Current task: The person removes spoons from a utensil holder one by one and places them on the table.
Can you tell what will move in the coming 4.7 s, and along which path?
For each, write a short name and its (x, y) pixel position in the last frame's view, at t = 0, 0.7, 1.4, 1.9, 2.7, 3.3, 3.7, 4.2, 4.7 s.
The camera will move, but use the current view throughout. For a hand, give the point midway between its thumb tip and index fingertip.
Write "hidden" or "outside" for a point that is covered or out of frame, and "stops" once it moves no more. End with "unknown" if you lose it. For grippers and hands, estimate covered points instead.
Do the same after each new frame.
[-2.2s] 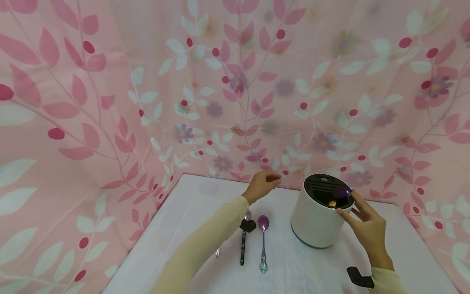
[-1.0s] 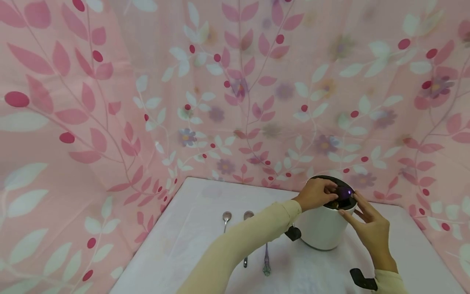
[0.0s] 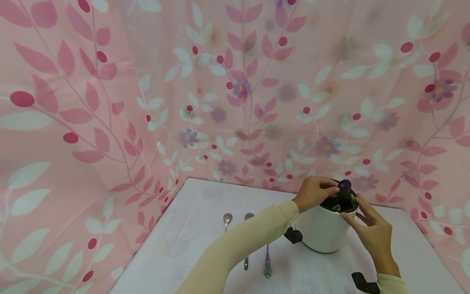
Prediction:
dark purple spoon: (344, 189) (348, 173) (313, 153) (275, 163) (230, 192) (208, 209) (204, 216) (203, 221) (199, 225)
left hand: (341, 189) (346, 169) (318, 135) (278, 143) (231, 172) (208, 189) (205, 195) (203, 199) (201, 204)

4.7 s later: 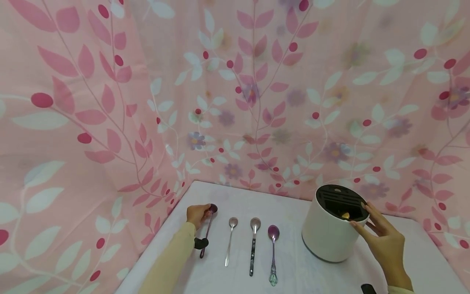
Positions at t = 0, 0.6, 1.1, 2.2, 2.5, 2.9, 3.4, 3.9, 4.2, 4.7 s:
left hand: (207, 206) (206, 210) (203, 212) (232, 184) (254, 179) (286, 173) (318, 177) (340, 196) (348, 210) (346, 216)

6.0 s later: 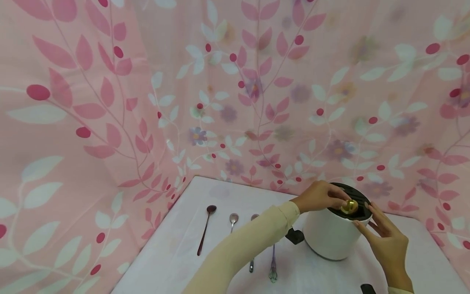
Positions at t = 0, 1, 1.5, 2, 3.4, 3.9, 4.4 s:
gold spoon: (350, 207) (343, 182) (333, 172) (301, 179) (217, 197) (202, 205) (187, 211)
left hand: (348, 203) (341, 166) (332, 151) (302, 155) (212, 171) (199, 180) (185, 188)

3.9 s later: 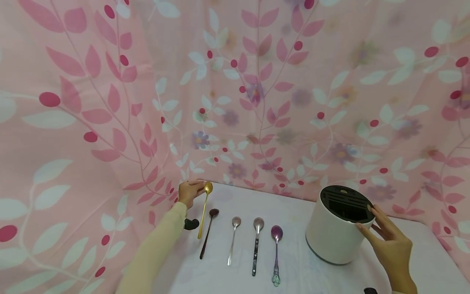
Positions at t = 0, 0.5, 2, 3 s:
gold spoon: (205, 208) (190, 214) (188, 227) (188, 228)
left hand: (201, 183) (188, 191) (188, 204) (186, 207)

